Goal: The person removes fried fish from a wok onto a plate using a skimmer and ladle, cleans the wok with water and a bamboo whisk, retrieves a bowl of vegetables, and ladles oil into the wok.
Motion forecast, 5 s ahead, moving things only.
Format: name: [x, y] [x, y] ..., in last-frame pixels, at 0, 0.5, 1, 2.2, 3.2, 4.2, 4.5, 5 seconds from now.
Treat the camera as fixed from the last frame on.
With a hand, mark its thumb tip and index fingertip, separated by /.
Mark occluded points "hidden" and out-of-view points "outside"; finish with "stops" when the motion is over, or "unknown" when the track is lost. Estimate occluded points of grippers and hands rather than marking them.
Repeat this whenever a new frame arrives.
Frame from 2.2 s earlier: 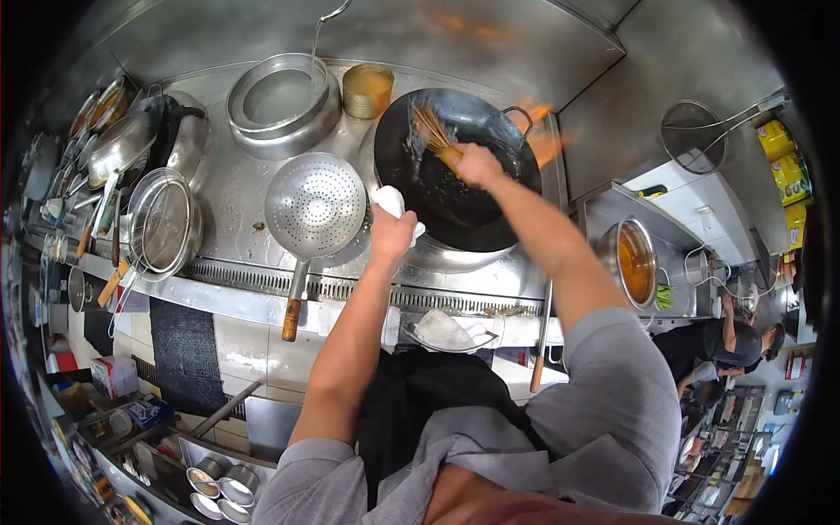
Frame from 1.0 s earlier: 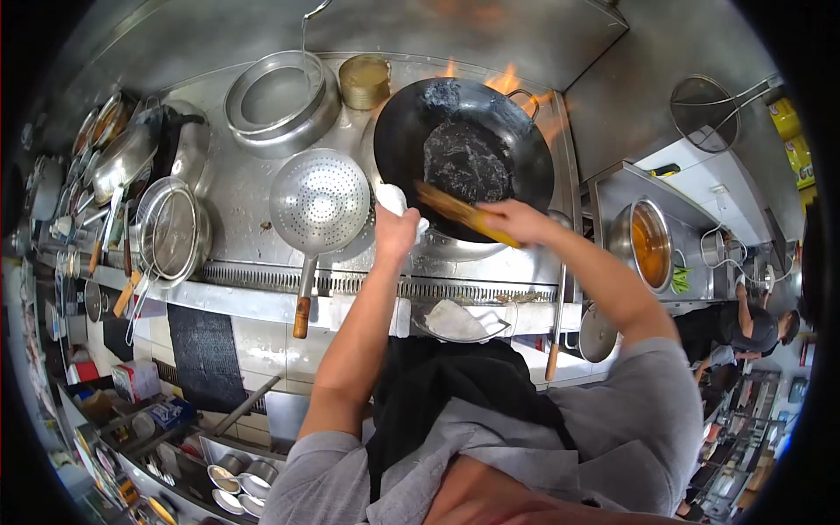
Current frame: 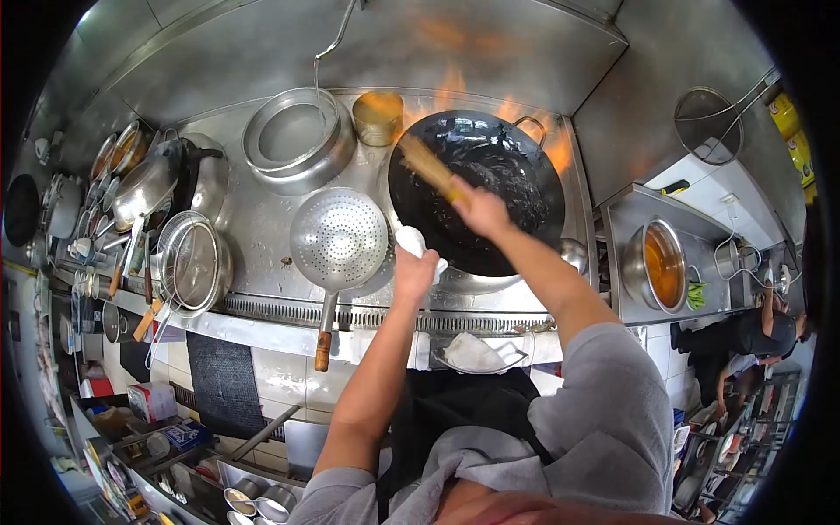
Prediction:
black wok: [476, 193] [479, 192] [476, 191] [469, 187] [474, 189] [463, 192] [480, 180] [529, 188]
bamboo wok brush: [432, 169] [511, 224] [530, 216] [444, 148] [468, 158] [572, 273] [591, 281] [578, 260]
white cloth: [413, 244] [416, 241] [417, 244] [406, 234] [414, 237] [403, 232] [456, 205] [552, 290]
left hand: [431, 252]/[410, 239] [429, 250]/[422, 243] [427, 253]/[417, 242] [427, 246]/[415, 233] [429, 248]/[425, 243] [417, 244]/[411, 228] [464, 224]/[440, 204] [538, 298]/[534, 251]
right hand: [457, 204]/[459, 180] [528, 233]/[522, 220] [548, 233]/[543, 218] [447, 180]/[460, 159] [475, 178]/[479, 165] [579, 300]/[580, 280] [595, 301]/[598, 287] [581, 264]/[573, 260]

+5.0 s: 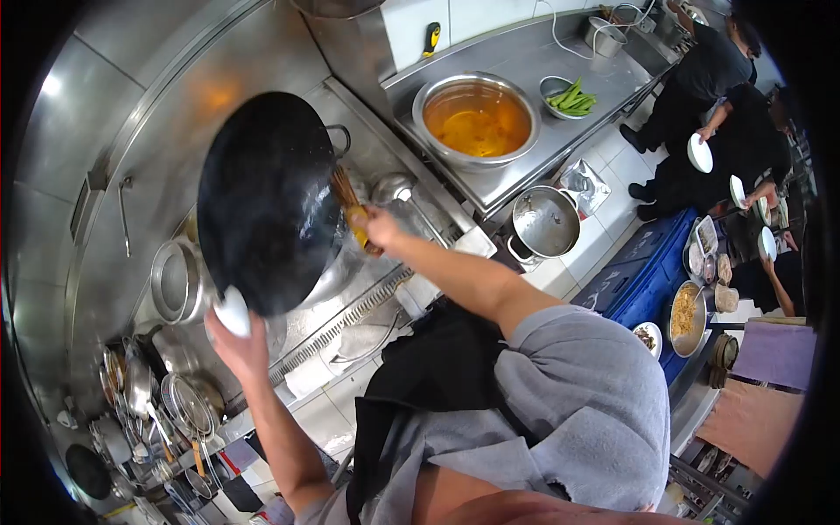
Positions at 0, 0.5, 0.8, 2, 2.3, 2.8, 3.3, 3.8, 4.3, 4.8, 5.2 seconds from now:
black wok: [270, 203] [276, 232] [278, 219] [274, 222] [275, 220] stops
bamboo wok brush: [354, 210] [391, 217] [405, 252] [247, 245] [283, 93] [320, 214] [375, 195] [409, 259] [399, 258] stops
white cloth: [234, 312] [257, 323] [289, 302] [277, 298] [278, 300] [275, 333] [309, 373] [309, 366] hidden hidden hidden
left hand: [248, 316]/[210, 300] [259, 309]/[262, 305] [285, 295]/[295, 297] [287, 288]/[287, 289] [284, 288]/[287, 289] [275, 328]/[281, 320] [317, 377]/[297, 367] [314, 368]/[288, 354] [467, 297]/[473, 282] [506, 312]/[494, 310] [576, 141]/[568, 142]
right hand: [353, 214]/[357, 211] [400, 238]/[400, 213] [410, 275]/[411, 250] [247, 265]/[247, 245] [270, 123]/[284, 107] [298, 233]/[297, 224] [372, 214]/[382, 192] [415, 283]/[420, 256] [533, 287]/[534, 264] [610, 421]/[609, 421] [634, 382]/[634, 378]

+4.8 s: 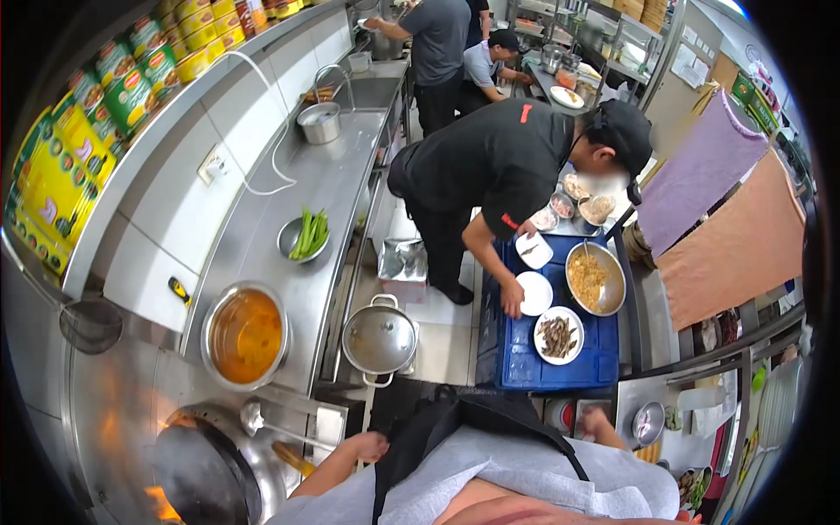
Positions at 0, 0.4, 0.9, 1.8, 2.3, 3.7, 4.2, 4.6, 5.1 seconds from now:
steel bowl of green vegetables: [304, 238] [304, 238] [312, 235] [403, 64] [398, 58] [443, 58] [442, 63] [418, 96] [375, 173]
left hand: [389, 448]/[383, 451] [325, 281]/[323, 284] [309, 253]/[306, 253] [387, 70]/[392, 71] [389, 66]/[388, 66] [431, 60]/[434, 61] [425, 63]/[427, 64] [400, 96]/[396, 97] [358, 185]/[357, 185]
right hand: [578, 417]/[578, 417] [562, 384]/[561, 378] [569, 398]/[569, 392] [575, 344]/[575, 341] [563, 315]/[563, 312] [565, 291]/[568, 294] [562, 307]/[565, 311] [569, 281]/[570, 280] [576, 312]/[574, 308]

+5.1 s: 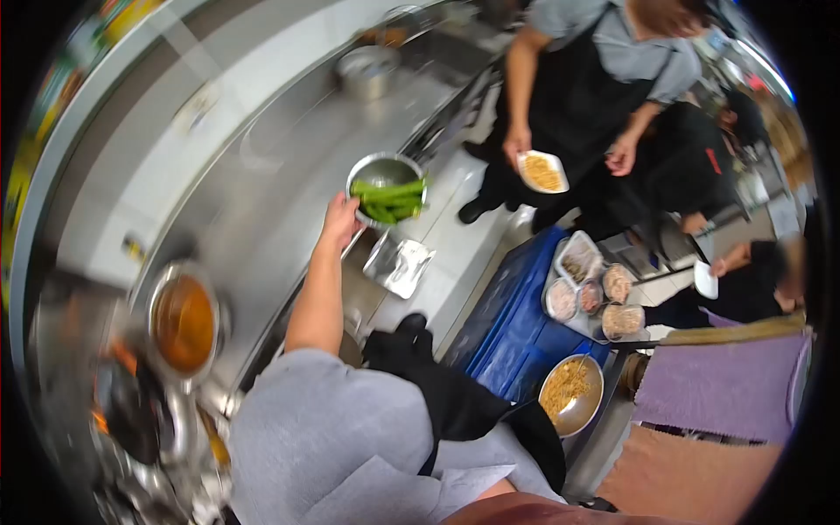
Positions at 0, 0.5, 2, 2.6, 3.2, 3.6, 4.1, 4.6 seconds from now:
bamboo wok brush: [214, 437] [214, 437] [214, 437] [214, 437] [214, 437] [212, 436] [126, 455] [115, 415]
steel bowl of green vegetables: [387, 190] [261, 270] stops
left hand: [357, 200]/[358, 198] [262, 308]/[256, 297] [170, 490]/[164, 486] [147, 474]/[146, 471] [156, 466]/[159, 466] stops
right hand: [528, 427]/[530, 419] [501, 423]/[502, 409] [250, 463]/[248, 452] [236, 482]/[237, 478] [211, 455]/[204, 428] [216, 451]/[219, 426] [132, 474]/[131, 454] [119, 426]/[117, 413]

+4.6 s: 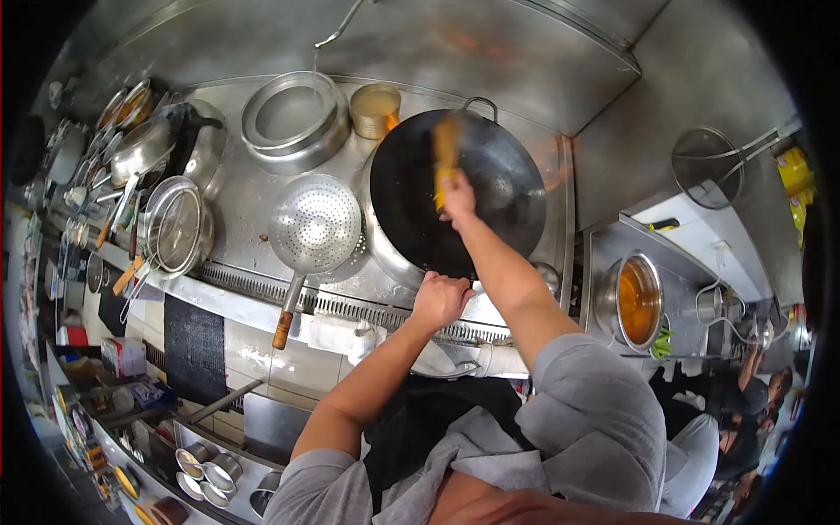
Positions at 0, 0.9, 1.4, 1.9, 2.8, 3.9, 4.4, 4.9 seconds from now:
black wok: [457, 194] [458, 197] [462, 197] [471, 235] [454, 220] [465, 198] stops
bamboo wok brush: [445, 164] [516, 213] [526, 308] [517, 330] stops
long steel ladle with wooden handle: [546, 280] [546, 280] [546, 280] [563, 359] [562, 369] [679, 400] [682, 410] [692, 412]
left hand: [471, 296]/[460, 297] [468, 295]/[461, 294] [470, 294]/[463, 294] [490, 330]/[477, 324] [524, 303]/[502, 293] [497, 294]/[484, 294] [497, 295]/[491, 289] [501, 404]/[503, 396]
right hand: [444, 178]/[453, 170] [528, 230]/[531, 223] [528, 331]/[534, 322] [534, 358]/[550, 335] [523, 417]/[530, 401] [613, 422]/[620, 404] [622, 426]/[631, 403] [649, 417]/[648, 402]

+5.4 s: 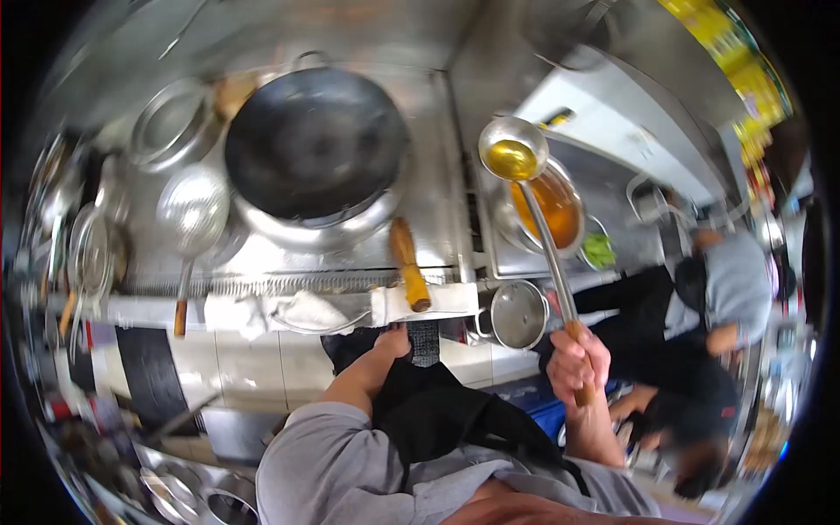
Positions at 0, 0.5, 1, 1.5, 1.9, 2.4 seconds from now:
long steel ladle with wooden handle: [546, 249] [385, 183] [511, 198] [570, 272] [589, 240] [394, 184]
left hand: [409, 344]/[399, 317] [405, 343]/[399, 320] [406, 342]/[402, 321] [410, 342]/[404, 320] [404, 346]/[400, 323] [309, 379]/[301, 364]
right hand: [586, 330]/[557, 296] [382, 234]/[381, 212] [491, 300]/[509, 257] [567, 345]/[580, 307] [591, 316]/[596, 279] [400, 247]/[414, 198]

